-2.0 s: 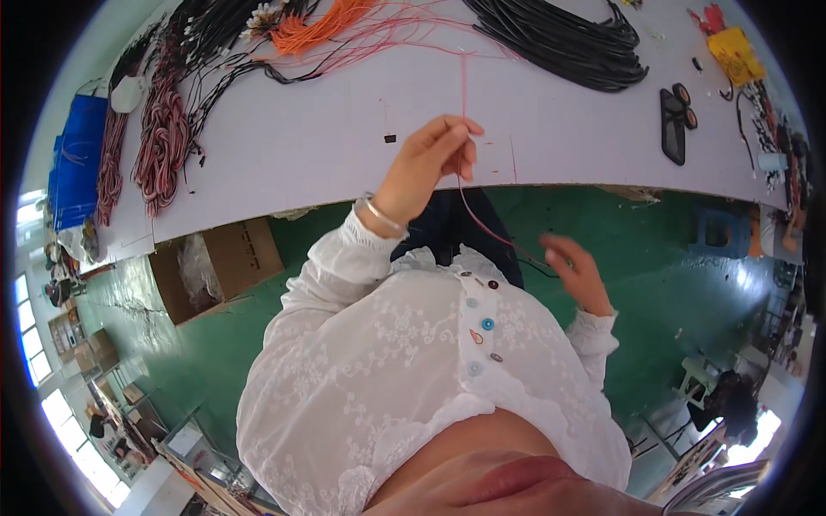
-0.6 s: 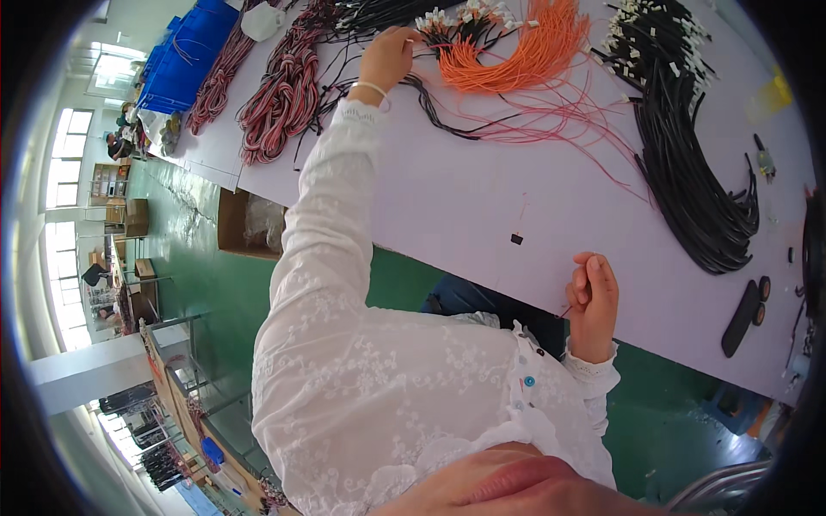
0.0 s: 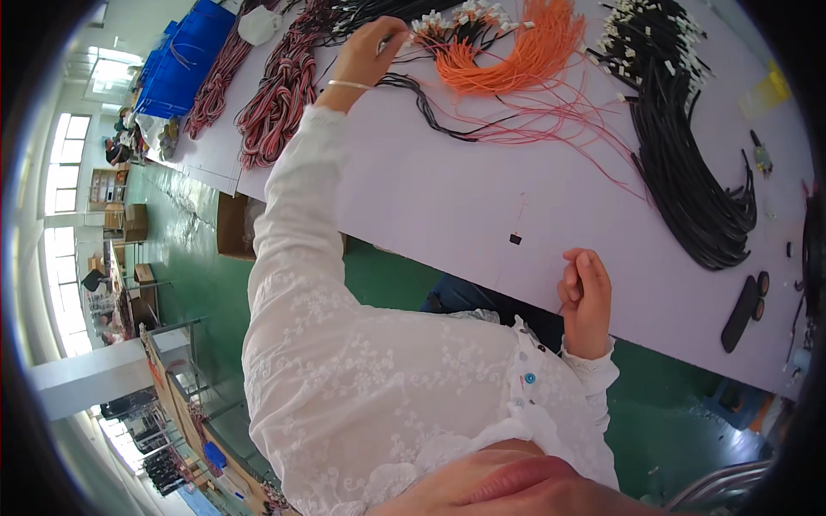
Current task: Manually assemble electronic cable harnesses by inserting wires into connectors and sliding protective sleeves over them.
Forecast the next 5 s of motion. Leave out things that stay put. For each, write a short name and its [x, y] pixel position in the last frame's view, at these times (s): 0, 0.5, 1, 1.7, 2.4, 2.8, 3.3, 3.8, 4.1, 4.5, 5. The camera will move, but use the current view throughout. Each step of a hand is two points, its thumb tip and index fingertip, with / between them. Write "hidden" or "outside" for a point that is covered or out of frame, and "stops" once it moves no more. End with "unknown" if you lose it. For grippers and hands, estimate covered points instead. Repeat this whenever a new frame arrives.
pink wire with black end: [563, 307] [489, 273] [488, 293] [535, 324] [539, 318] [537, 318] [608, 309] [658, 367] [639, 351] [592, 274] [624, 306]
orange wire with white connector: [418, 54] [487, 238] [515, 215] [564, 261] [557, 268] [560, 274] [606, 305] [661, 360] [642, 351] [591, 269] [623, 303]
black protective sleeve: hidden hidden hidden hidden hidden hidden hidden [663, 207] [605, 312] [515, 278] [480, 266]
left hand: [404, 41]/[404, 35] [449, 327]/[452, 320] [430, 282]/[437, 272] [542, 263]/[555, 255] [548, 269]/[561, 260] [549, 275]/[560, 270] [605, 282]/[616, 275] [665, 227]/[672, 225] [570, 287]/[592, 294] [482, 261]/[504, 247] [555, 281]/[575, 258]
right hand: [582, 253]/[565, 255] [506, 185]/[490, 184] [528, 208]/[508, 211] [567, 272]/[552, 268] [560, 277]/[555, 270] [559, 282]/[551, 276] [615, 316]/[614, 312] [665, 365]/[661, 358] [675, 328]/[669, 323] [598, 279]/[586, 275] [630, 309]/[627, 300]

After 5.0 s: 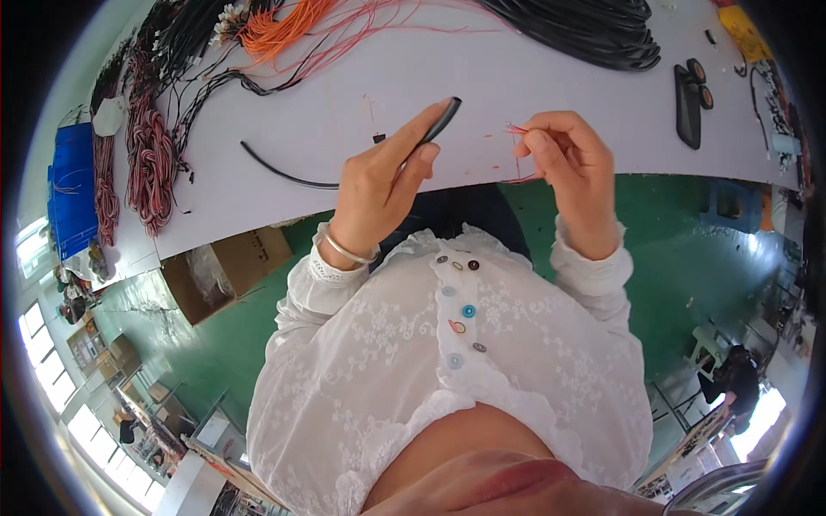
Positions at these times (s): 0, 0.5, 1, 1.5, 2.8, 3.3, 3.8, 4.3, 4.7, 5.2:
pink wire with black end: [524, 134] [490, 145] [475, 158] [484, 154] [525, 155] [521, 158] [522, 139] [513, 145] [512, 145] [510, 139]
orange wire with white connector: [521, 132] [489, 147] [475, 160] [483, 157] [528, 155] [524, 159] [525, 141] [517, 147] [515, 146] [513, 140]
black protective sleeve: [343, 184] [341, 191] [340, 172] [341, 182] [331, 192] stops
left hand: [432, 153]/[439, 118] [421, 168]/[437, 142] [448, 166]/[446, 149] [448, 167]/[453, 133] [442, 185]/[464, 164] [431, 181]/[457, 160] [433, 175]/[457, 152] stops
right hand: [532, 133]/[524, 127] [504, 148]/[506, 149] [488, 160]/[490, 161] [496, 157]/[494, 153] [509, 161]/[507, 159] [506, 162]/[505, 160] [487, 152]/[494, 152] [489, 153]/[488, 147] [486, 155]/[488, 148] [482, 155]/[484, 153]

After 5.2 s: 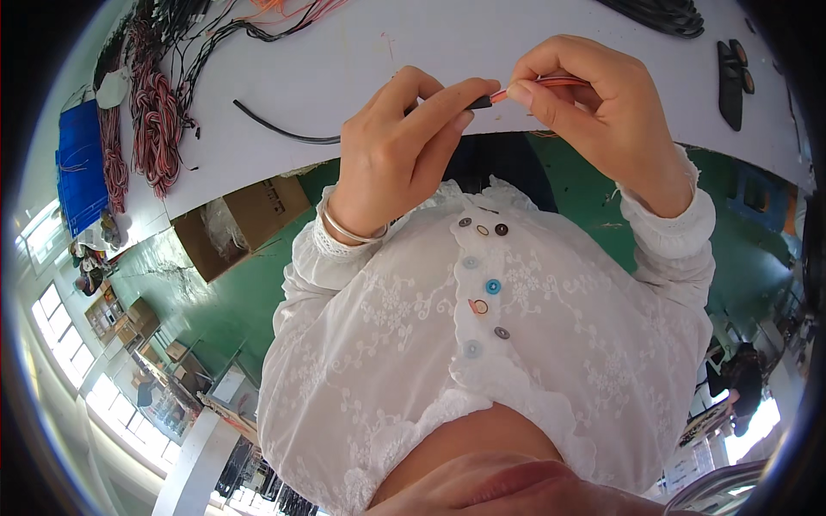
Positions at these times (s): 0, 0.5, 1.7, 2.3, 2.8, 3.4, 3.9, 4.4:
pink wire with black end: [555, 81] [553, 77] [489, 87] [496, 98] [500, 105] [495, 115] [493, 122] [494, 112]
orange wire with white connector: [559, 83] [557, 78] [489, 89] [494, 99] [497, 106] [494, 115] [493, 122] [491, 113]
left hand: [457, 113]/[486, 89] [458, 112]/[484, 85] [470, 110]/[468, 95] [474, 126]/[466, 125] [449, 114]/[453, 105] [464, 116]/[468, 109] [467, 123]/[476, 117] [449, 121]/[451, 113]
right hand: [521, 97]/[524, 94] [514, 84]/[517, 84] [500, 94]/[488, 77] [475, 106]/[453, 50] [537, 112]/[533, 107] [511, 121]/[506, 115] [513, 121]/[512, 116] [533, 112]/[531, 109]

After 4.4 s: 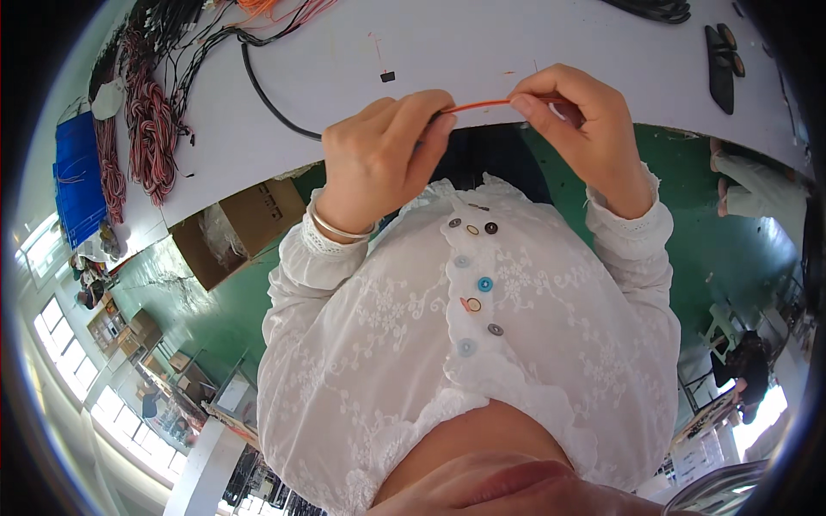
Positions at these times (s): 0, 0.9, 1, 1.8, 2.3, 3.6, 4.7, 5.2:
pink wire with black end: [484, 103] [485, 95] [485, 96] [487, 94] [482, 104] [471, 107] [498, 121] [471, 114]
orange wire with white connector: [480, 104] [479, 97] [478, 97] [484, 95] [482, 106] [472, 111] [499, 122] [471, 115]
black protective sleeve: [320, 137] [313, 135] [314, 136] [309, 135] [313, 137] [317, 141] [349, 136] [326, 141]
left hand: [439, 114]/[440, 106] [432, 102]/[431, 99] [433, 103]/[432, 100] [427, 103]/[433, 95] [433, 113]/[444, 107] [434, 117]/[438, 113] [468, 143]/[467, 132] [453, 129]/[454, 123]
right hand: [523, 102]/[521, 99] [527, 100]/[522, 98] [527, 99]/[522, 98] [537, 99]/[532, 98] [506, 114]/[495, 102] [497, 116]/[491, 107] [504, 125]/[504, 121] [493, 119]/[487, 102]

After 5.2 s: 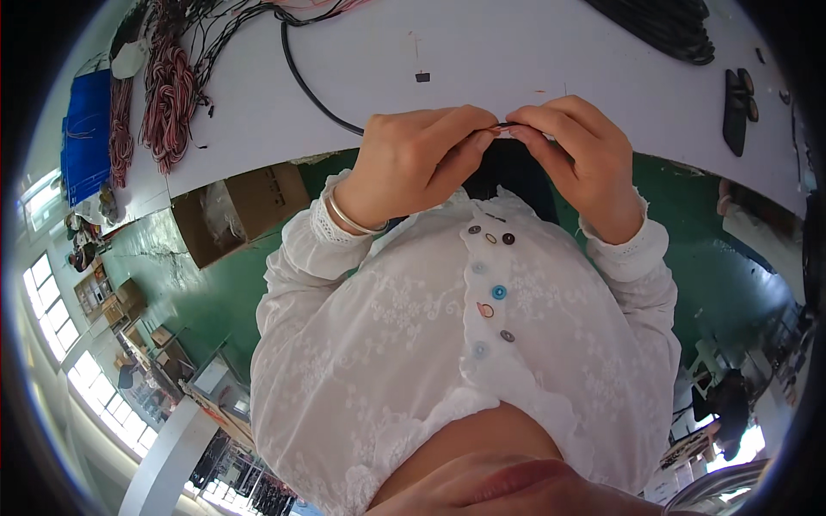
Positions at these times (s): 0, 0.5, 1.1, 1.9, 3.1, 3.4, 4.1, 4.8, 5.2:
black protective sleeve: [359, 130] [357, 130] [364, 128] [375, 157] [355, 145] [510, 158] outside outside hidden
left hand: [484, 138]/[486, 132] [474, 137]/[475, 126] [479, 134]/[483, 128] [319, 79]/[283, 63] [351, 152]/[346, 147] [352, 229]/[331, 218] [217, 76]/[221, 67] outside [244, 36]/[246, 16]
right hand: [522, 133]/[520, 116] [518, 138]/[518, 124] [515, 139]/[512, 125] [510, 169]/[507, 161] [505, 16]/[469, 13] [770, 118]/[768, 109] unknown

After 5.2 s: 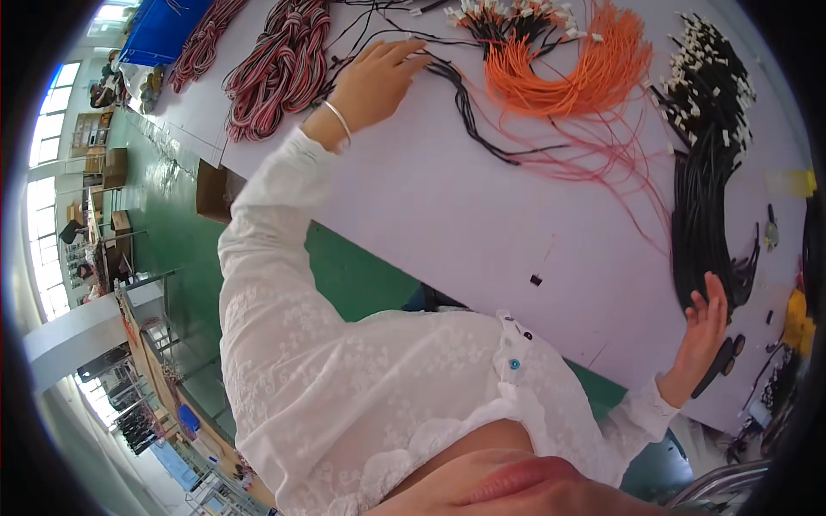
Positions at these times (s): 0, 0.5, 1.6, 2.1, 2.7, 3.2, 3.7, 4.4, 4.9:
pink wire with black end: hidden [468, 114] [504, 317] [549, 390] [572, 363] [566, 363] [497, 277] [500, 321] [520, 341]
orange wire with white connector: hidden hidden hidden hidden hidden [513, 85] [503, 268] [542, 245] [566, 284]
left hand: [410, 76]/[427, 57] [349, 92]/[353, 81] [405, 339]/[409, 334] [586, 332]/[599, 324] [508, 90]/[512, 79] [478, 15]/[488, 13] [462, 340]/[461, 336] [519, 206]/[539, 198] [551, 192]/[572, 188]
right hand: [718, 299]/[716, 276] [656, 348]/[651, 326] [661, 253]/[640, 240] [586, 360]/[554, 352] [619, 324]/[606, 326] [617, 323]/[602, 326] [541, 206]/[529, 214] [552, 262]/[540, 263] [574, 305]/[561, 306]

